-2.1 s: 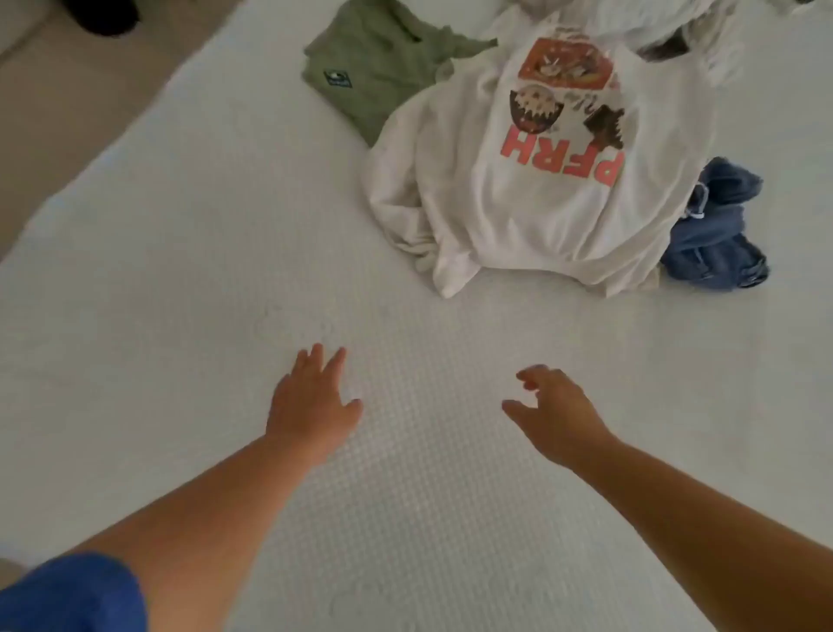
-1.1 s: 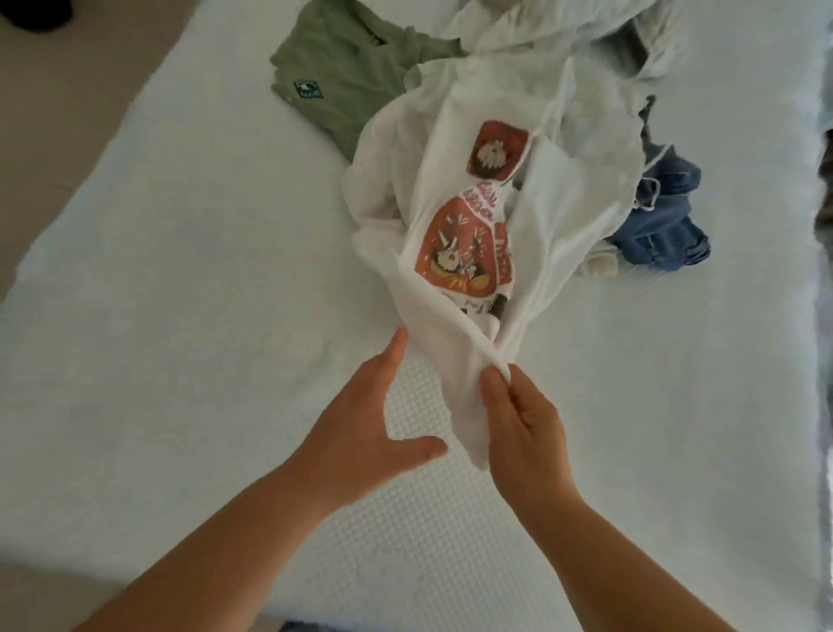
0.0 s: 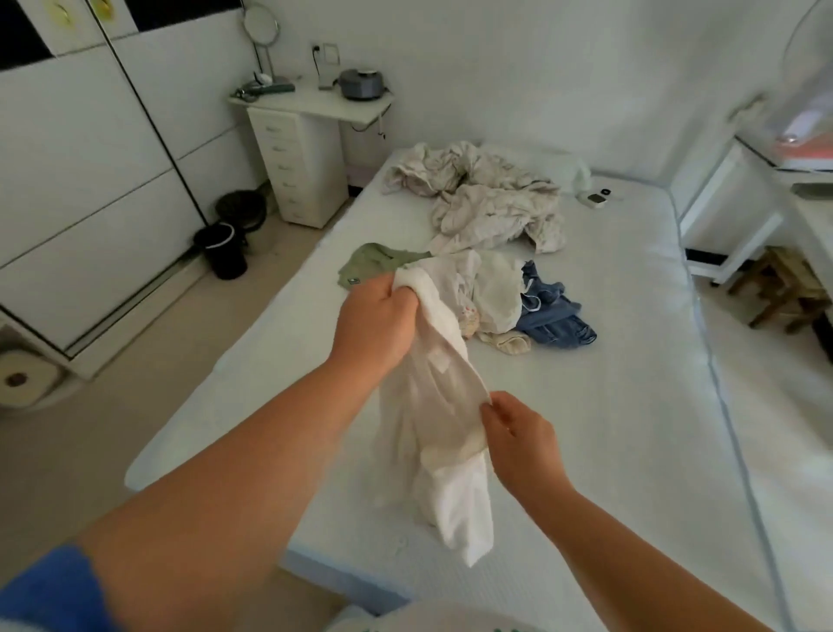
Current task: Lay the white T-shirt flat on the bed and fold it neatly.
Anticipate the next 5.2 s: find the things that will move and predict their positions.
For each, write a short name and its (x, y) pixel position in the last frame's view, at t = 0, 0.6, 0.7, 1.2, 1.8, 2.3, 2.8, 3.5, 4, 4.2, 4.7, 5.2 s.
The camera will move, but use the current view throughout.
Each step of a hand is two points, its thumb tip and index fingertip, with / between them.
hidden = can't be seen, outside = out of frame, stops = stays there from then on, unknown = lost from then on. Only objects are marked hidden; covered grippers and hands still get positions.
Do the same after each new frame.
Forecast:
white T-shirt with cartoon print: (436, 417) (389, 425) (384, 428) (410, 471) (608, 517) (699, 495) (631, 400) (595, 428) (693, 505) (802, 515) outside (659, 413)
left hand: (400, 290)/(411, 311) (320, 271)/(342, 279) (315, 268)/(335, 282) (411, 266)/(402, 276) (546, 371)/(511, 366) (566, 356)/(554, 348) (550, 279)/(492, 269) (510, 303)/(500, 321) (670, 348)/(650, 352) (824, 330)/(796, 335) outside (589, 324)/(575, 323)
right hand: (488, 405)/(476, 419) (533, 420)/(552, 425) (546, 397)/(550, 404) (611, 551)/(588, 543) (809, 482)/outside outside outside (830, 459)/(800, 453) outside outside unknown

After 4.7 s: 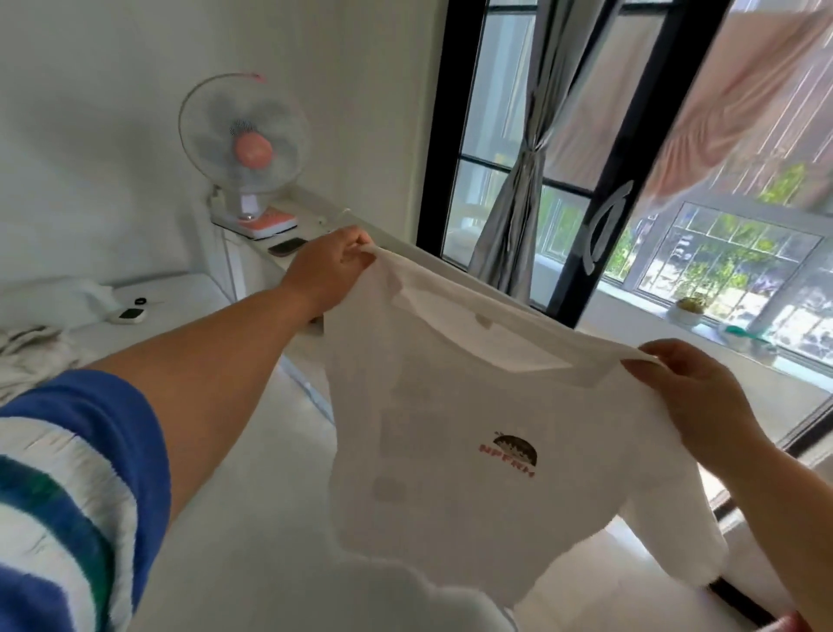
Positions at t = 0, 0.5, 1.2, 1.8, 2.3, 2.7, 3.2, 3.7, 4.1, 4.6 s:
white T-shirt with cartoon print: (469, 450) outside outside outside outside outside outside outside outside outside
left hand: (372, 244)/(369, 250) (79, 562)/(50, 584) outside outside outside outside outside outside outside outside
right hand: (622, 357)/(626, 352) outside outside outside outside outside outside outside outside outside

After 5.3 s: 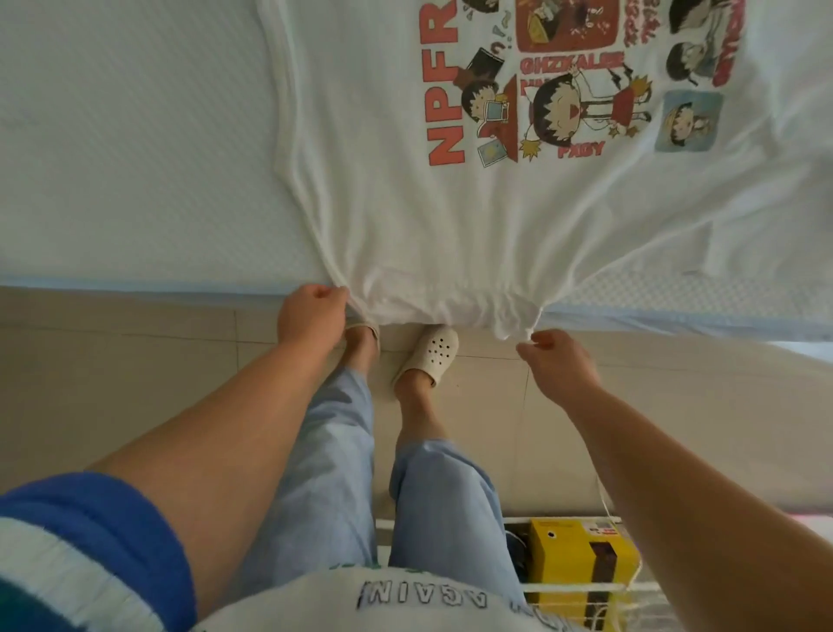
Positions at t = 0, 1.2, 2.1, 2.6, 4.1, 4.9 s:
white T-shirt with cartoon print: (579, 91) (301, 2) outside (239, 36) (311, 104) (308, 39)
left hand: (338, 285)/(338, 305) (164, 127)/(155, 144) outside (42, 261)/(51, 269) (203, 268)/(212, 250) (323, 101)/(311, 65)
right hand: (518, 341)/(529, 330) outside (72, 97)/(85, 69) (237, 277)/(243, 247) (544, 299)/(547, 301) (590, 181)/(593, 187)

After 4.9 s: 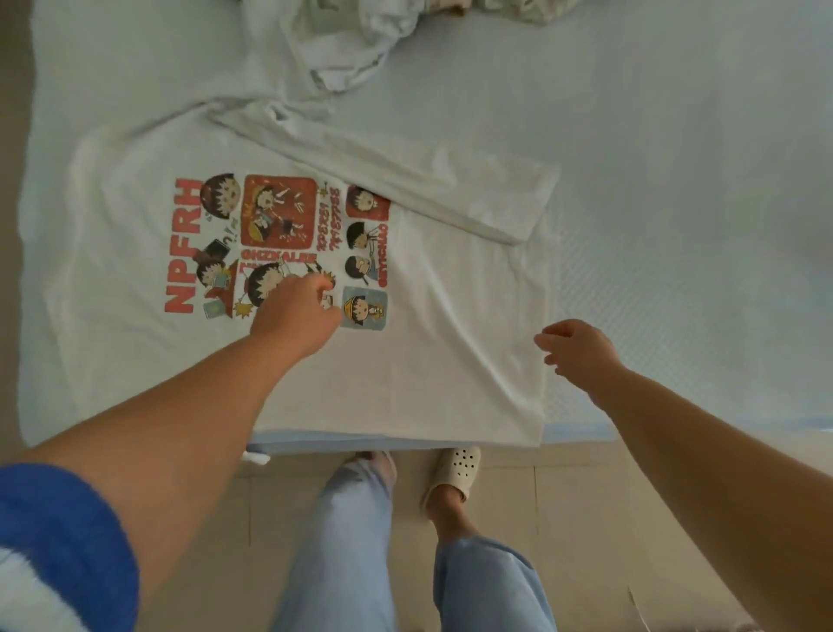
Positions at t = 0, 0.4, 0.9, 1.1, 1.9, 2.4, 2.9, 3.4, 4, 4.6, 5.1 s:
white T-shirt with cartoon print: (325, 267) (321, 263) (336, 244) (334, 230) (323, 229) (325, 237) (326, 229) (325, 243) (322, 230) (341, 222) (338, 228)
left hand: (337, 304)/(327, 279) (333, 166)/(341, 141) (330, 147)/(326, 118) (308, 108)/(311, 99) (290, 94)/(276, 89) (316, 83)/(333, 82) outside (280, 118)/(288, 96) (269, 43)/(258, 42) (368, 93)/(368, 77) (337, 60)/(325, 55)
right hand: (532, 336)/(536, 337) (501, 234)/(519, 211) (538, 132)/(535, 138) (550, 71)/(547, 81) (540, 97)/(532, 101) (541, 97)/(539, 96) (549, 84)/(547, 90) (528, 100)/(536, 92) (547, 78)/(550, 81) (524, 74)/(529, 93) (537, 72)/(546, 65)

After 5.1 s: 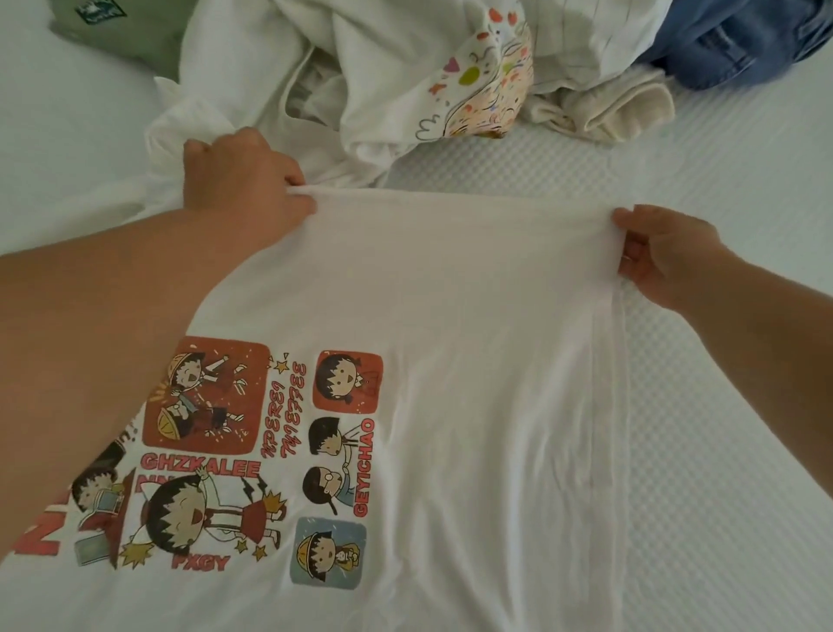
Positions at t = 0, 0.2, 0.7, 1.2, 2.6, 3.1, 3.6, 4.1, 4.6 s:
white T-shirt with cartoon print: (293, 443) (294, 435) (288, 447) (286, 463) (344, 447) (322, 442) (310, 454) (318, 459) (320, 440)
left hand: (312, 189)/(296, 177) (298, 178)/(281, 165) (457, 387)/(459, 376) (547, 534)/(545, 503) (654, 495)/(642, 470) (585, 423)/(572, 352) (513, 411)/(501, 339) (520, 400)/(489, 328) (516, 367)/(489, 297)
right hand: (606, 218)/(619, 212) (603, 212)/(615, 204) (602, 375)/(611, 370) (623, 437)/(624, 456) outside (572, 561)/(597, 494) (637, 352)/(646, 352) (637, 294)/(638, 318) (622, 218)/(644, 203)

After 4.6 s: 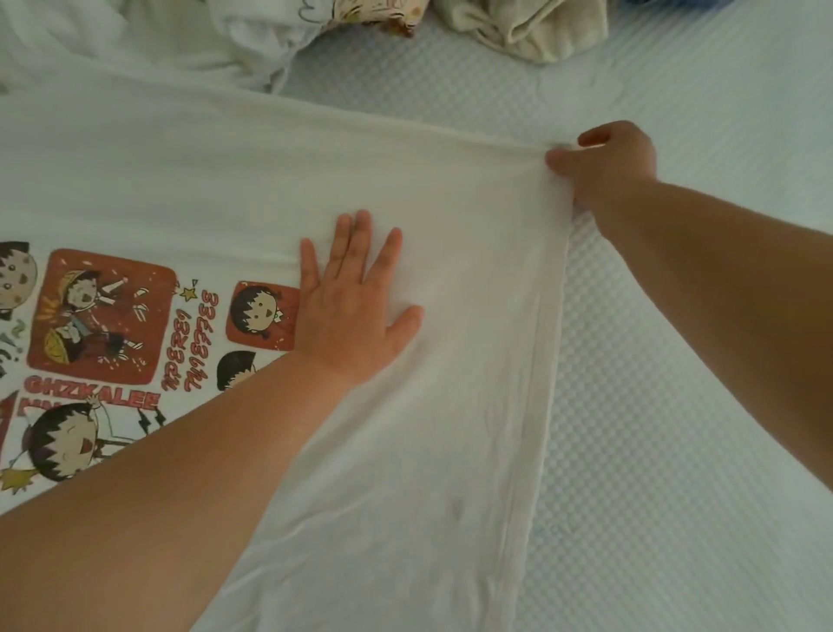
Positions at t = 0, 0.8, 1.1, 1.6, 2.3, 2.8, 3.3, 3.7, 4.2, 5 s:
white T-shirt with cartoon print: (202, 371) (201, 385) (201, 385) (208, 411) (203, 410) (179, 408) (155, 368) (225, 314) (248, 314) (186, 332)
left hand: (416, 304)/(392, 227) (391, 391)/(385, 316) (293, 586)/(314, 498) outside outside outside outside (29, 365)/(42, 357) (29, 385)/(18, 346) outside
right hand: (546, 149)/(573, 136) (455, 404)/(479, 339) (509, 564)/(547, 498) outside outside outside outside (519, 452)/(521, 449) (486, 465)/(534, 425) (44, 446)/(46, 454)

